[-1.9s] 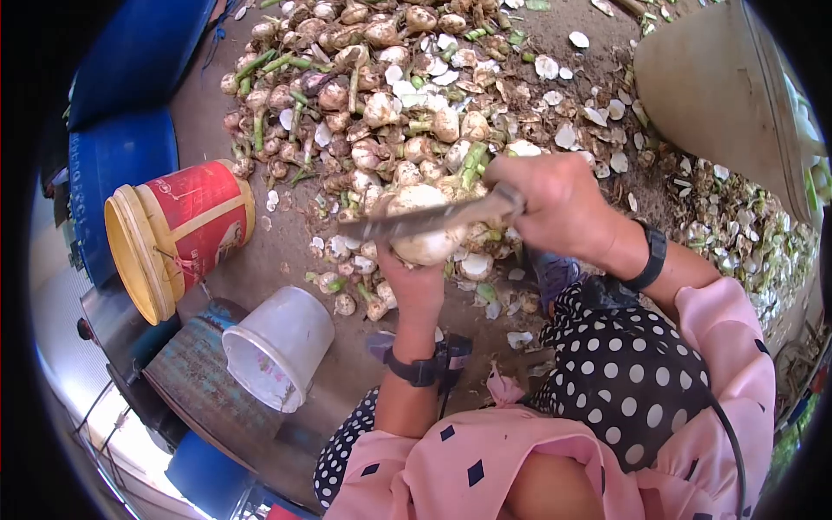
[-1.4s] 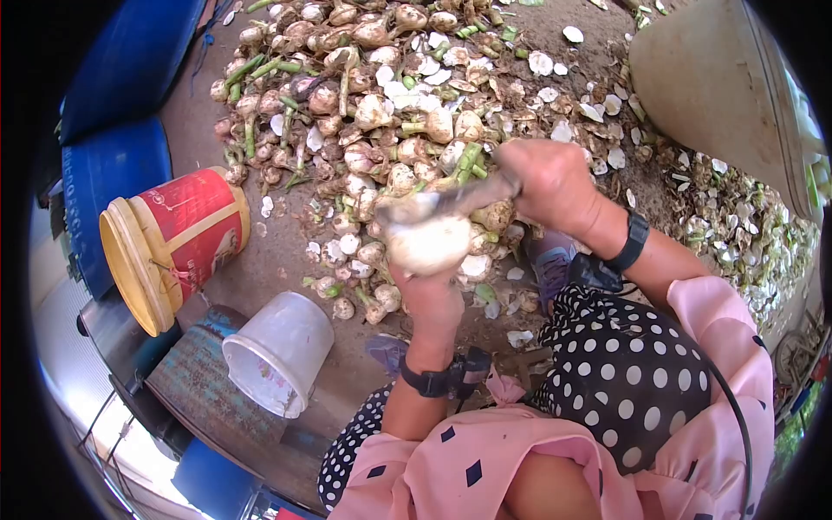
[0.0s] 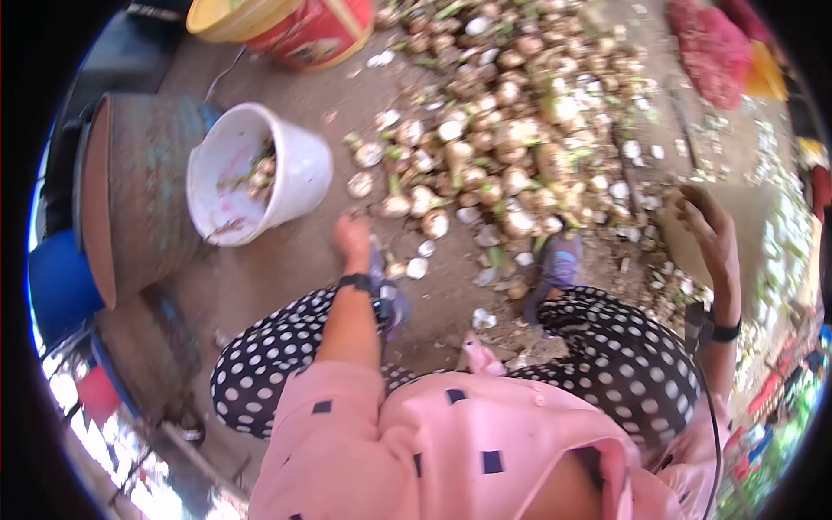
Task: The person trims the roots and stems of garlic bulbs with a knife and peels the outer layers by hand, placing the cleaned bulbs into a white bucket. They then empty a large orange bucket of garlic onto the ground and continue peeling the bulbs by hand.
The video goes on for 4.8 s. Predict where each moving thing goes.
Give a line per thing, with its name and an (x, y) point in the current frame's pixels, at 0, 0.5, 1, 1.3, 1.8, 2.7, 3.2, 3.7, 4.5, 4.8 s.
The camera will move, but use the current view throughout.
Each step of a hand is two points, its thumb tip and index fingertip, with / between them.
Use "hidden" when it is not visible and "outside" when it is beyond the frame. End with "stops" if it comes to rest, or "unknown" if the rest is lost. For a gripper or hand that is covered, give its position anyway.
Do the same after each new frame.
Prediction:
garlic bulb: hidden hidden hidden hidden hidden (409, 260) (412, 332) (515, 437) (568, 406) (593, 406)
left hand: (353, 217)/(352, 214) (435, 415)/(458, 390) (408, 518)/(430, 509) (427, 513)/(448, 495) (440, 412)/(439, 381) (375, 277)/(363, 242) (431, 358)/(413, 293) (532, 441)/(530, 445) (568, 419)/(568, 361) (579, 424)/(590, 387)
right hand: (688, 206)/(681, 189) outside/(670, 419) outside/(401, 504) outside/(406, 481) (424, 380)/(409, 329) (408, 273)/(402, 253) (462, 364)/(471, 291) (549, 430)/(519, 387) (586, 404)/(584, 400) (600, 412)/(611, 393)

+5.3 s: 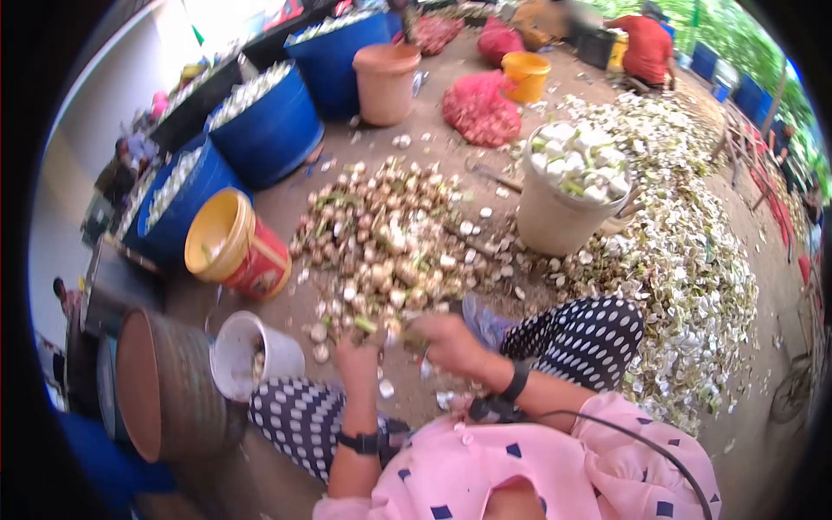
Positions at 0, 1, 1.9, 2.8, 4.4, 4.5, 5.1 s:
large orange bucket: (386, 83) (386, 83) (386, 83) (373, 87) (476, 135) stops
red mesh bag: hidden hidden hidden hidden (469, 147) (469, 143) (455, 78)
garlic bulb: (370, 331) (405, 320) hidden hidden hidden hidden hidden
left hand: (381, 326)/(372, 323) (398, 331)/(382, 307) (309, 279)/(296, 281) (311, 284)/(297, 283) stops
right hand: (415, 340)/(407, 334) (430, 336)/(397, 294) (412, 144)/(410, 135) (382, 70)/(384, 56) (455, 140)/(460, 136) (455, 140)/(460, 137) (454, 70)/(453, 72)

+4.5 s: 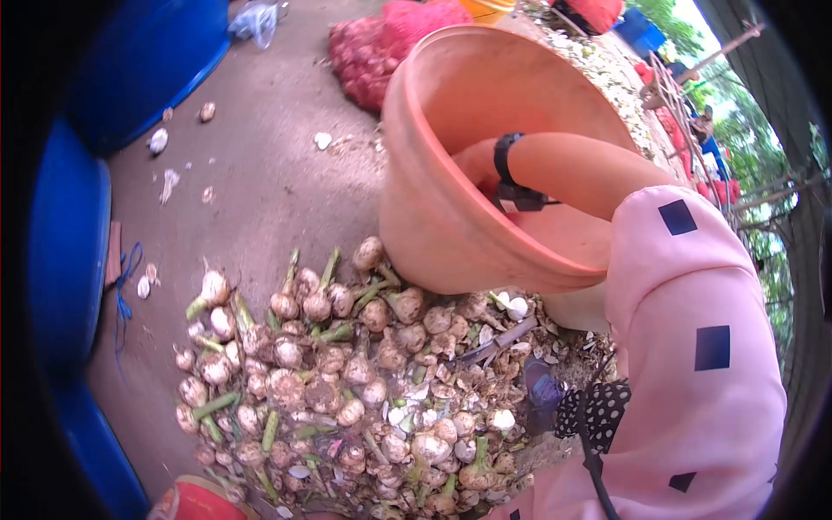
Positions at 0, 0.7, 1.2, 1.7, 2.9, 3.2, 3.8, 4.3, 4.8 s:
large orange bucket: (501, 162) (501, 162) (501, 162) (501, 162) (718, 484) (701, 422) (658, 426) (673, 464) (716, 444)
red mesh bag: (494, 199) (531, 40) (219, 153) (154, 254) stops
right hand: (456, 190)/(447, 166) (555, 21)/(533, 20) outside (508, 329)/(487, 225) unknown

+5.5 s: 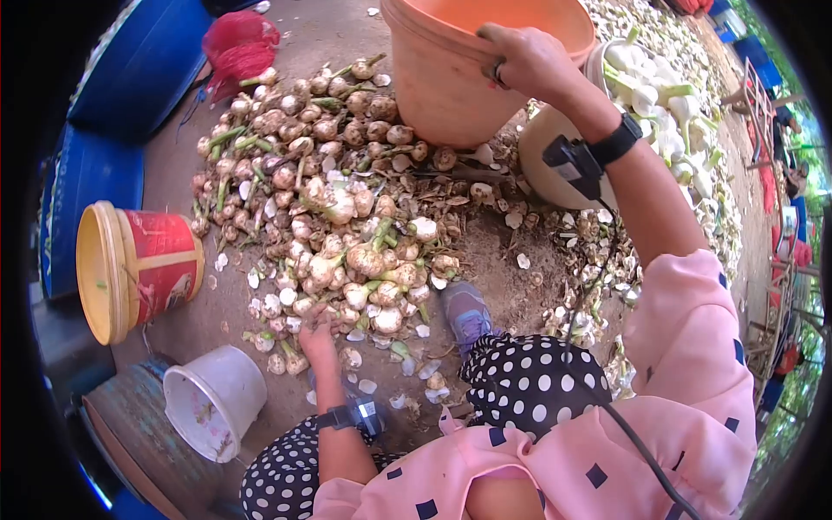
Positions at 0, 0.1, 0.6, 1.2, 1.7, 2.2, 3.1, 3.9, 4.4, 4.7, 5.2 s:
large orange bucket: (474, 65) (478, 65) (477, 166) stops
garlic bulb: hidden hidden hidden hidden (530, 236) (482, 220) outside outside (371, 497) (363, 503) hidden
left hand: (326, 314)/(325, 306) (323, 311)/(322, 303) (323, 308)/(321, 302) (329, 338)/(328, 330) (336, 343)/(335, 335) (350, 340)/(346, 327) outside (330, 509)/(352, 485) (367, 476)/(362, 471) (333, 490)/(340, 479) (353, 451)/(338, 428)
right hand: (495, 64)/(484, 36) (495, 63)/(486, 33) (484, 161)/(480, 145) (488, 163)/(492, 147) (557, 101)/(554, 79) (490, 232)/(482, 211) outside (390, 514)/(371, 504) (395, 476)/(389, 471) (478, 459)/(464, 440) (477, 331)/(460, 308)

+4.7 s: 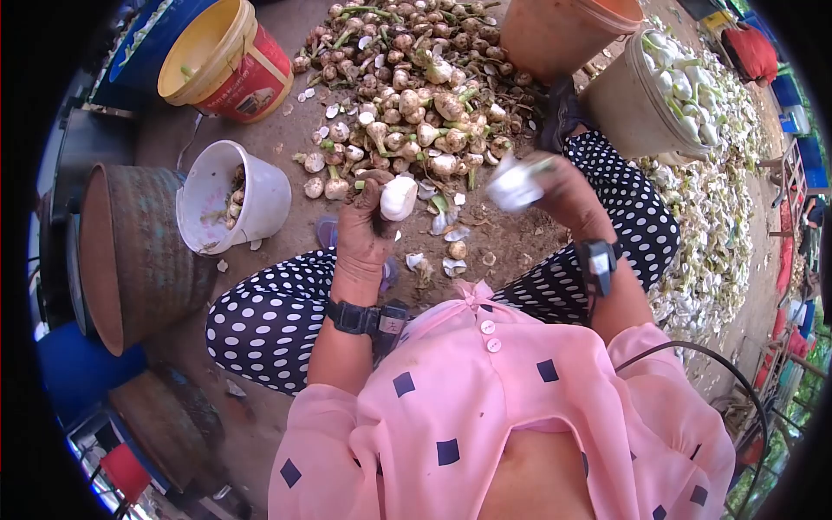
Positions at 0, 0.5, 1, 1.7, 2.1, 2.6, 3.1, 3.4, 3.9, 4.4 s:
garlic bulb: hidden hidden (389, 176) (383, 176) (408, 175) (415, 206) (425, 188) (412, 190) (449, 198) (444, 159)
left hand: (370, 183)/(382, 179) (408, 164)/(402, 149) (346, 178)/(343, 174) (384, 176)/(372, 166) (414, 173)/(401, 153) (392, 175)/(419, 171) (413, 172)/(410, 168) (392, 172)/(403, 167) (456, 184)/(453, 173) (416, 160)/(414, 142)
right hand: (533, 176)/(521, 166) (554, 65)/(545, 58) (431, 243)/(426, 234) (393, 172)/(392, 164) (425, 154)/(419, 160) (441, 186)/(432, 178) (456, 186)/(450, 181) (498, 191)/(487, 174) (485, 199)/(476, 183) (549, 124)/(516, 118)

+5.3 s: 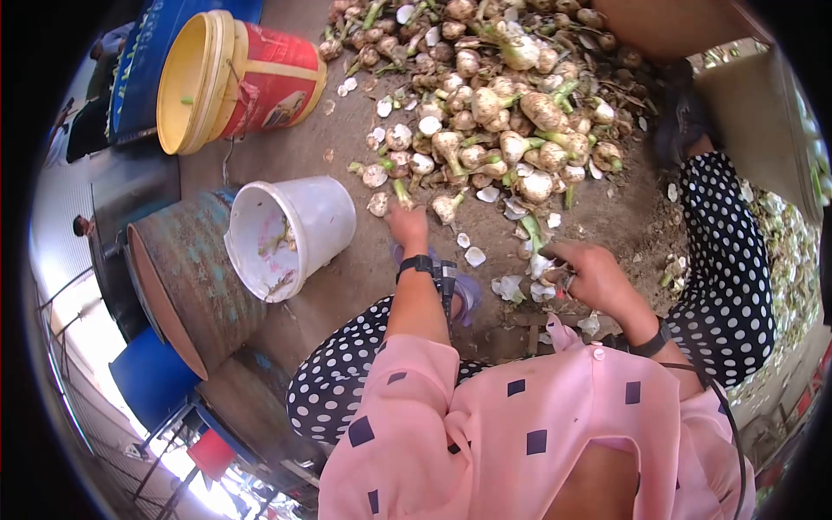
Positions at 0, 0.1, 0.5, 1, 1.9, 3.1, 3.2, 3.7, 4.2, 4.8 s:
garlic bulb: (406, 205) (402, 206) (577, 274) (553, 267) (536, 238) (198, 57) hidden hidden hidden hidden
garlic bulb: (446, 208) (446, 208) (446, 208) (446, 208) (446, 208) (446, 208) (446, 208) (453, 195) (592, 280) (589, 315)
left hand: (418, 205)/(391, 202) (422, 202)/(394, 199) (602, 308)/(588, 265) (581, 301)/(597, 278) (561, 273)/(552, 256) (326, 175)/(322, 170) (365, 198)/(352, 191) (457, 205)/(445, 186) (591, 300)/(604, 255) (590, 331)/(587, 284)
right hand: (561, 275)/(551, 251) (554, 271)/(551, 247) (624, 276)/(599, 251) (617, 323)/(616, 300) (594, 332)/(589, 332) (583, 295)/(581, 270) (585, 295)/(579, 269) (558, 269)/(553, 237) (619, 290)/(595, 247) (614, 309)/(598, 295)

